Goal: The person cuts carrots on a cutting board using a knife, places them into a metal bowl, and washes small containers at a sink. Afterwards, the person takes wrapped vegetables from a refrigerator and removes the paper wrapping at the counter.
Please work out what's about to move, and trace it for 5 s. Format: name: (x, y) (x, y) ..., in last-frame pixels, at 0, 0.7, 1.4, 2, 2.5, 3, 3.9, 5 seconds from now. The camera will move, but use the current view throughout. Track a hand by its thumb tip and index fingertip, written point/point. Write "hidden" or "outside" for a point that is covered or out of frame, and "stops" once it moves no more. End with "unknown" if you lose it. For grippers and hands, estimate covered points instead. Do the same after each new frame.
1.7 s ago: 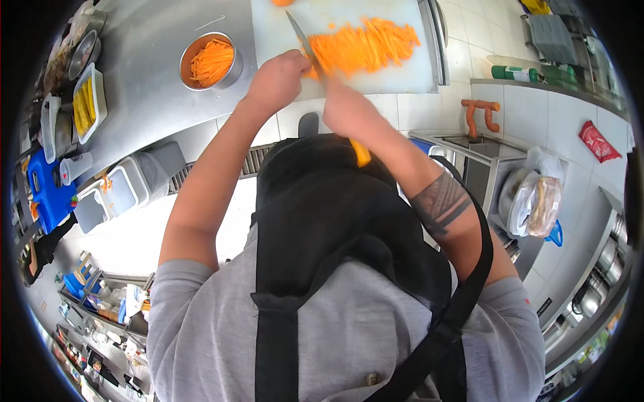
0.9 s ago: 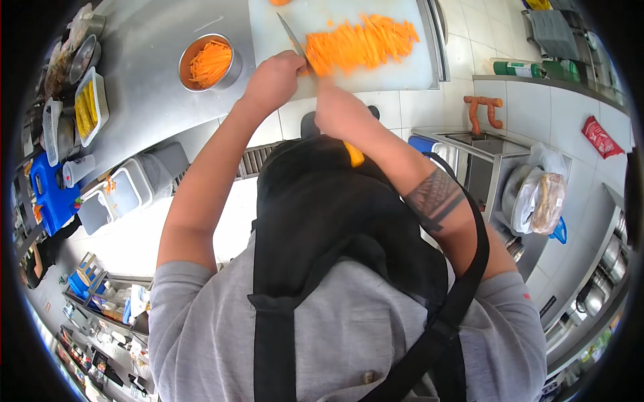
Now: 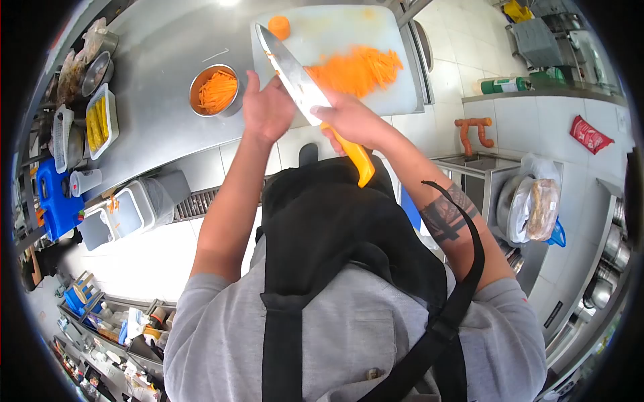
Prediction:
yellow-handled chef's knife: (314, 104) (342, 84) (442, 90) (452, 67) (432, 72) (416, 70) (341, 74) (306, 71)
pile of julienned carrots: (357, 70) (357, 70) (357, 70) (371, 66) (378, 61) (380, 58) (284, 44) (221, 77)
left hand: (252, 71)/(293, 67) (232, 67)/(263, 68) (331, 104)/(291, 79) (357, 70)/(302, 76) (394, 64)/(337, 66) (397, 58)/(344, 57) (301, 51)/(260, 35) (221, 86)/(207, 79)
right hand: (318, 110)/(318, 110) (343, 91)/(343, 88) (445, 95)/(447, 103) (459, 69)/(464, 76) (438, 68)/(442, 71) (418, 72)/(424, 77) (347, 75)/(356, 84) (313, 77)/(330, 86)

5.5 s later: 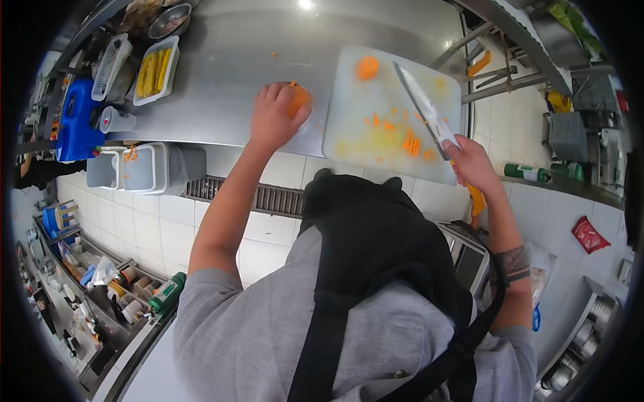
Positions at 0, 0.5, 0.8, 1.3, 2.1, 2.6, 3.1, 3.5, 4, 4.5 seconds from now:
yellow-handled chef's knife: (439, 131) (461, 144) (424, 150) (462, 170) (397, 176) (327, 150) (316, 135) (372, 133) (408, 145) (426, 125)
left hand: (306, 107)/(294, 87) (310, 99)/(306, 81) (314, 96)/(315, 75) (384, 166)/(384, 113) (425, 144)/(427, 126) (338, 94)/(341, 77) (313, 93)/(315, 79) (317, 99)/(314, 85) (313, 109)/(318, 88) (275, 53)/(278, 45)
right hand: (446, 142)/(446, 151) (465, 163)/(468, 166) (435, 168)/(437, 168) (461, 179)/(459, 190) (391, 171)/(384, 182) (319, 148)/(315, 157) (314, 142)/(316, 155) (366, 144)/(362, 153) (402, 152)/(399, 167) (420, 144)/(430, 145)

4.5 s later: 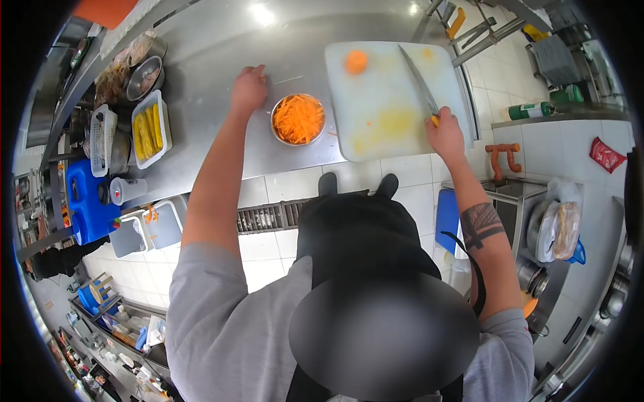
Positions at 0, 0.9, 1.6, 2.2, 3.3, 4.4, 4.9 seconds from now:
steel container of carrot strips: (298, 120) (302, 116) (299, 117) (299, 117) (309, 105) hidden hidden
pile of julienned carrots: (298, 119) (305, 114) (300, 115) (300, 115) (312, 103) hidden hidden
left hand: (262, 76)/(262, 67) (314, 126)/(296, 94) (315, 168)/(330, 166) (299, 174)/(311, 172) (321, 140)/(329, 73) unknown
right hand: (430, 120)/(439, 118) (379, 111)/(382, 102) (326, 186)/(326, 181) (315, 199)/(301, 191) (428, 165)/(423, 160) (478, 134)/(474, 131) (481, 125)/(478, 125)

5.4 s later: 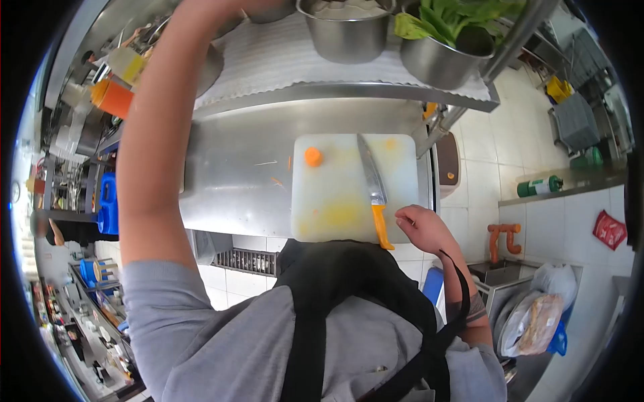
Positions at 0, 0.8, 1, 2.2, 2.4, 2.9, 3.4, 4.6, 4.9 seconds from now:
carrot chunk: (313, 157) (313, 157) (313, 157) (319, 171) outside outside outside stops
small steel pot: (446, 52) (477, 79) (483, 144) (345, 204) stops
bunch of bok choy: (448, 18) (489, 31) (511, 100) (352, 192) stops
left hand: outside (300, 242)/(301, 229) (290, 234)/(300, 224) (272, 190)/(278, 167) (275, 182)/(285, 168) (265, 196)/(269, 192) (251, 221)/(256, 209) (244, 230)/(233, 218) (280, 241)/(283, 228)
right hand: (401, 220)/(400, 218) (501, 115)/(515, 91) (501, 195)/(516, 175) (250, 203)/(254, 163) (235, 41)/(271, 3) outside (259, 255)/(262, 258) (244, 71)/(236, 55) outside

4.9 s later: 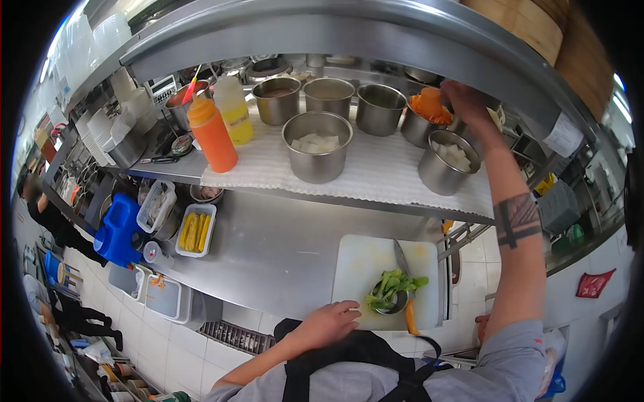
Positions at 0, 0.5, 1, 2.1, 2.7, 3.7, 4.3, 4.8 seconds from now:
bunch of bok choy: (392, 287) (392, 287) (392, 287) (405, 260) (349, 295) (129, 366) (88, 322) (80, 326)
left hand: (355, 323)/(357, 312) (298, 315)/(308, 309) (356, 337)/(365, 335) (385, 288)/(388, 283) (354, 304)/(354, 289) (133, 366)/(130, 360) (92, 325)/(88, 318) (83, 328)/(81, 325)
right hand: (446, 78)/(449, 77) (489, 155)/(494, 136) outside/(397, 396) outside (372, 392)/(376, 385) (163, 376)/(165, 368) (87, 314)/(93, 316) (67, 279)/(70, 278)

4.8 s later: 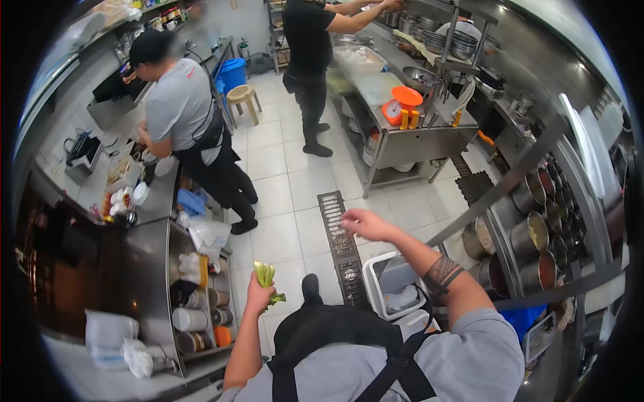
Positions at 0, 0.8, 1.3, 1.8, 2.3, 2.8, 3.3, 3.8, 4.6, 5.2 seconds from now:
bunch of bok choy: (267, 281) (304, 118) (325, 83) (334, 44) (343, 27) (390, 51) (372, 43) (372, 43) (372, 43) hidden
small shallow steel bowl: hidden (436, 33) (432, 23) (336, 47) (354, 43) (391, 52) (369, 40) (369, 40) hidden hidden
left hand: (273, 289)/(266, 274) (306, 125)/(307, 118) (325, 87)/(327, 84) (331, 45)/(336, 43) (343, 38)/(350, 34) (310, 78)/(309, 80) (306, 77)/(304, 79) (277, 126)/(277, 128) (343, 150)/(345, 154) (371, 307)/(374, 315)
right hand: (343, 223)/(343, 220) (423, 34)/(426, 28) (434, 13)/(441, 14) (340, 57)/(339, 53) (354, 54)/(354, 51) (389, 57)/(391, 58) (373, 47)/(375, 45) (377, 61)/(378, 64) (305, 256)/(303, 262) (273, 350)/(270, 349)

